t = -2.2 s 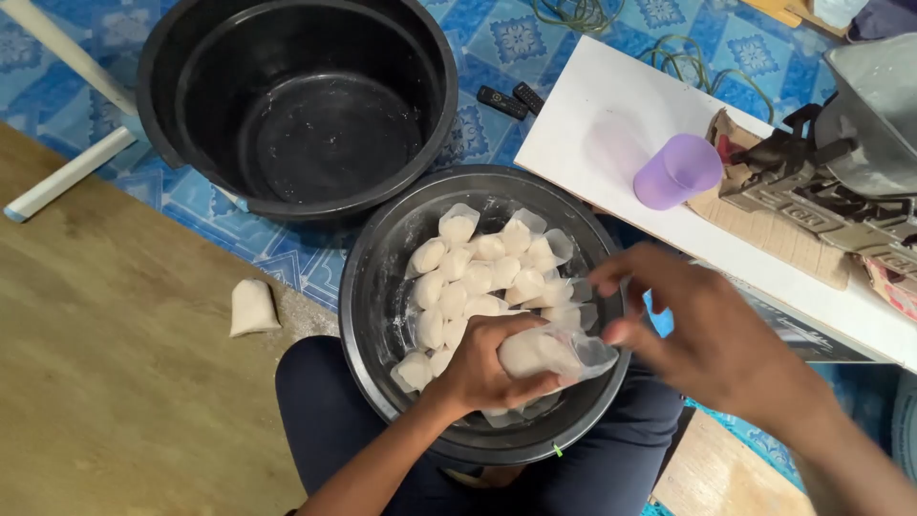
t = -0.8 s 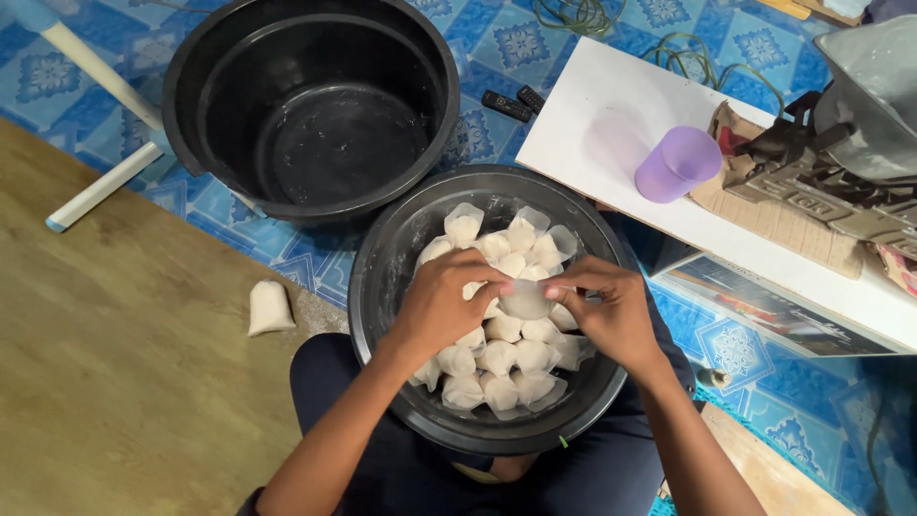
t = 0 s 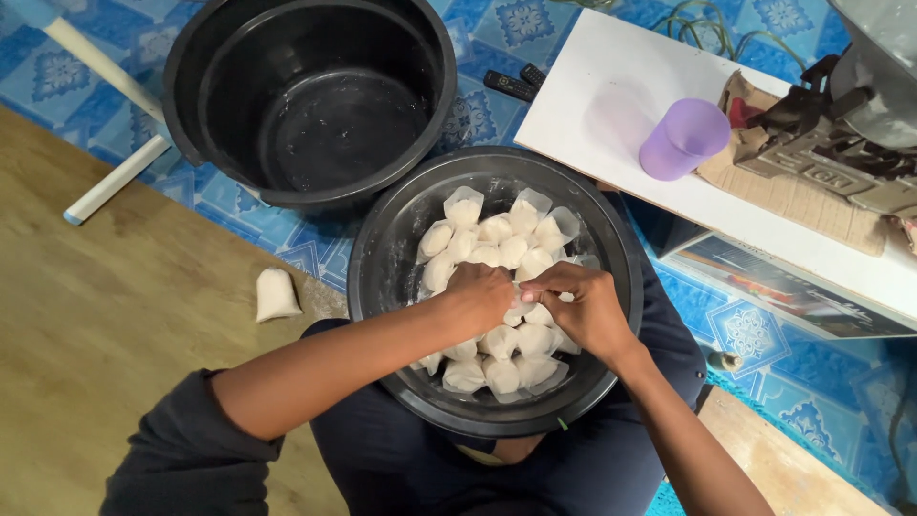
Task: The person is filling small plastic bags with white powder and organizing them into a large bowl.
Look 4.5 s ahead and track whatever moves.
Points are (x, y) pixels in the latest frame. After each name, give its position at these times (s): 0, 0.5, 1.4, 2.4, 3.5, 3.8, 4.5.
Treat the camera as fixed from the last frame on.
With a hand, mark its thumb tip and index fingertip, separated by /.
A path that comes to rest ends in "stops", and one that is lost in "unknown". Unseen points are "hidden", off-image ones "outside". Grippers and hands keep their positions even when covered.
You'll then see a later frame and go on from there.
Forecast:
small plastic bag of white powder: (519, 304) (525, 305) (502, 319) (504, 343) (506, 366) (504, 376) (506, 354)
left hand: (509, 302)/(488, 294) (496, 289)/(483, 296) (487, 309)/(477, 314) (484, 334)/(475, 349) (474, 359)/(462, 371) (472, 375)/(460, 385) (488, 354)/(476, 356)
right hand: (526, 293)/(523, 288) (530, 321)/(533, 254) (503, 316)/(512, 294) (524, 340)/(534, 351) (527, 372)/(540, 381) (522, 375)/(554, 399) (522, 351)/(532, 373)

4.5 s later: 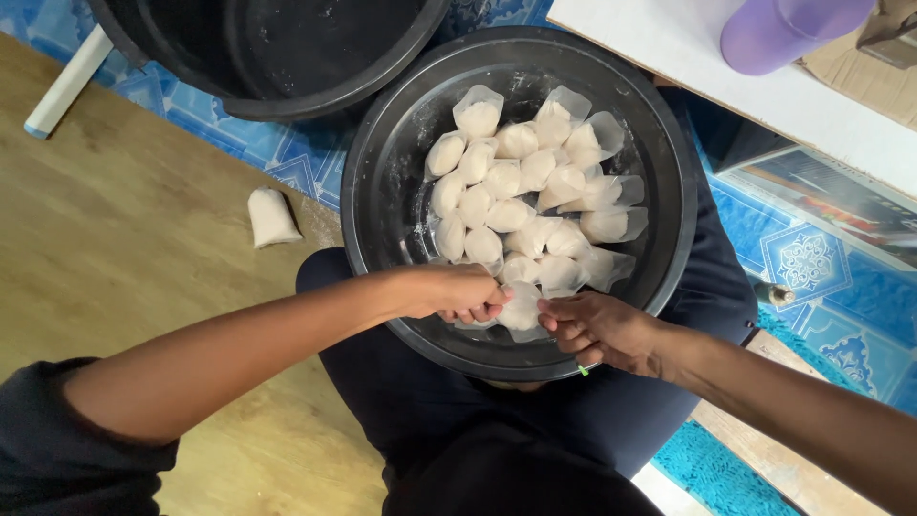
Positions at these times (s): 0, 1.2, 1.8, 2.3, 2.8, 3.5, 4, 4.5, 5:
small plastic bag of white powder: (521, 308) hidden (541, 268) (537, 249) (532, 246) (533, 241) outside (527, 269) (535, 242)
left hand: (500, 309)/(486, 314) (716, 361)/(674, 361) (466, 284)/(474, 287) (501, 252)/(483, 277) (493, 254)/(484, 274) (553, 220)/(526, 218) outside (504, 258)/(473, 280) (504, 248)/(483, 259)
right hand: (542, 302)/(552, 328) (577, 279)/(550, 268) (590, 283)/(603, 286) (581, 244)/(555, 244) (569, 243)/(550, 253) (547, 265)/(550, 266) (592, 499)/(594, 494) (558, 272)/(574, 279) (572, 233)/(562, 254)

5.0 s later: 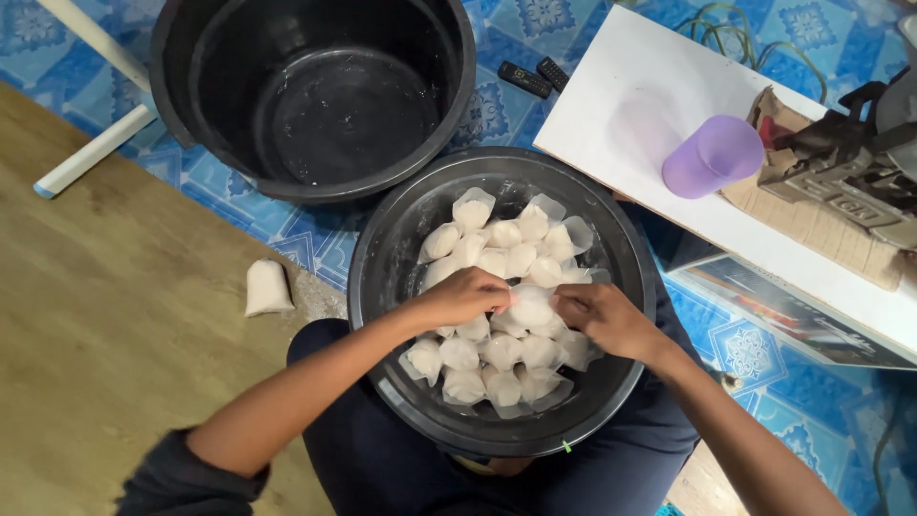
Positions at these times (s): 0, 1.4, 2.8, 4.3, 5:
small plastic bag of white powder: (530, 305) (662, 336) (662, 350) stops
left hand: (506, 308)/(488, 318) (651, 326)/(634, 344) (663, 341)/(674, 349) (672, 348)/(679, 350) (665, 361)/(671, 358)
right hand: (559, 299)/(551, 317) (688, 345)/(690, 370) (669, 351)/(665, 341) (668, 349)/(667, 344) (662, 354)/(662, 352)

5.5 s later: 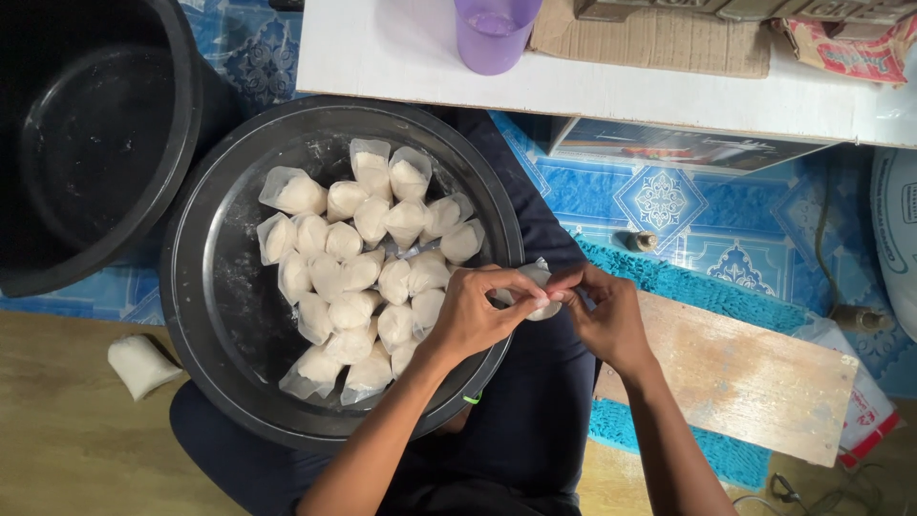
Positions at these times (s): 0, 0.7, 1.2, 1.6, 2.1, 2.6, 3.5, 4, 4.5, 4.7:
small plastic bag of white powder: (539, 294) (535, 291) (533, 289) (530, 277) (537, 280) (528, 282) (531, 295) stops
left hand: (539, 302)/(543, 300) (538, 305)/(544, 294) (540, 309)/(539, 299) (542, 292)/(543, 281) (545, 299)/(540, 289) (551, 299)/(538, 307) (534, 292)/(530, 293) (528, 283)/(513, 291) (517, 284)/(504, 291) (517, 284)/(506, 290)
right hand: (548, 290)/(547, 289) (548, 285)/(546, 293) (546, 285)/(549, 299) (548, 286)/(542, 301) (556, 284)/(545, 301) (558, 284)/(541, 304) (549, 284)/(544, 298) (548, 289)/(543, 303) (562, 298)/(550, 315) (557, 291)/(547, 305)

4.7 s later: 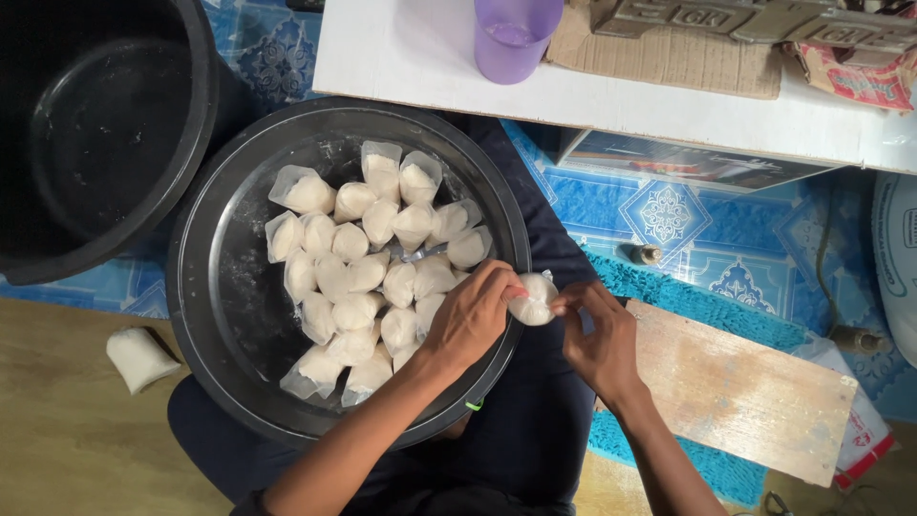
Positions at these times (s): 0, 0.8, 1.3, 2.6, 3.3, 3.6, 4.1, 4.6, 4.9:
left hand: (525, 288)/(513, 294) (534, 293)/(529, 306) (532, 286)/(524, 291) (537, 293)/(513, 271) (542, 292)/(544, 288) (540, 288)/(541, 292) (541, 290)/(545, 292) (526, 288)/(536, 238) (525, 286)/(538, 237)
right hand: (564, 297)/(554, 310) (557, 291)/(552, 291) (551, 303)/(543, 310) (550, 293)/(545, 296) (543, 288)/(557, 289) (543, 295)/(546, 279) (545, 291)/(541, 286) (545, 290)/(542, 289) (551, 288)/(542, 295)

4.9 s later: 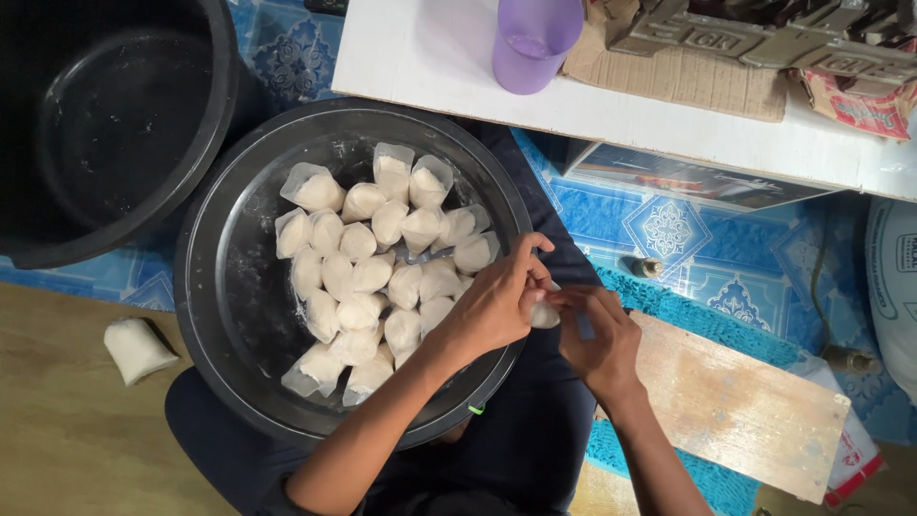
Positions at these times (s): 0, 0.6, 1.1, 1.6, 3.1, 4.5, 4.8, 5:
small plastic bag of white powder: (543, 310) (548, 308) (550, 314) (554, 315) (551, 309) (577, 304) (579, 264) (567, 284)
left hand: (534, 293)/(550, 246) (545, 300)/(557, 254) (533, 296)/(560, 293) (546, 296)/(548, 300) (558, 288)/(547, 295) (586, 336)/(584, 286) (552, 385)/(492, 279) (466, 386)/(408, 306)
right hand: (559, 296)/(551, 303) (558, 305)/(559, 300) (563, 314)/(564, 318) (565, 320)/(567, 324) (553, 312)/(565, 319) (628, 290)/(550, 287) (542, 321)/(630, 210) (534, 343)/(601, 225)

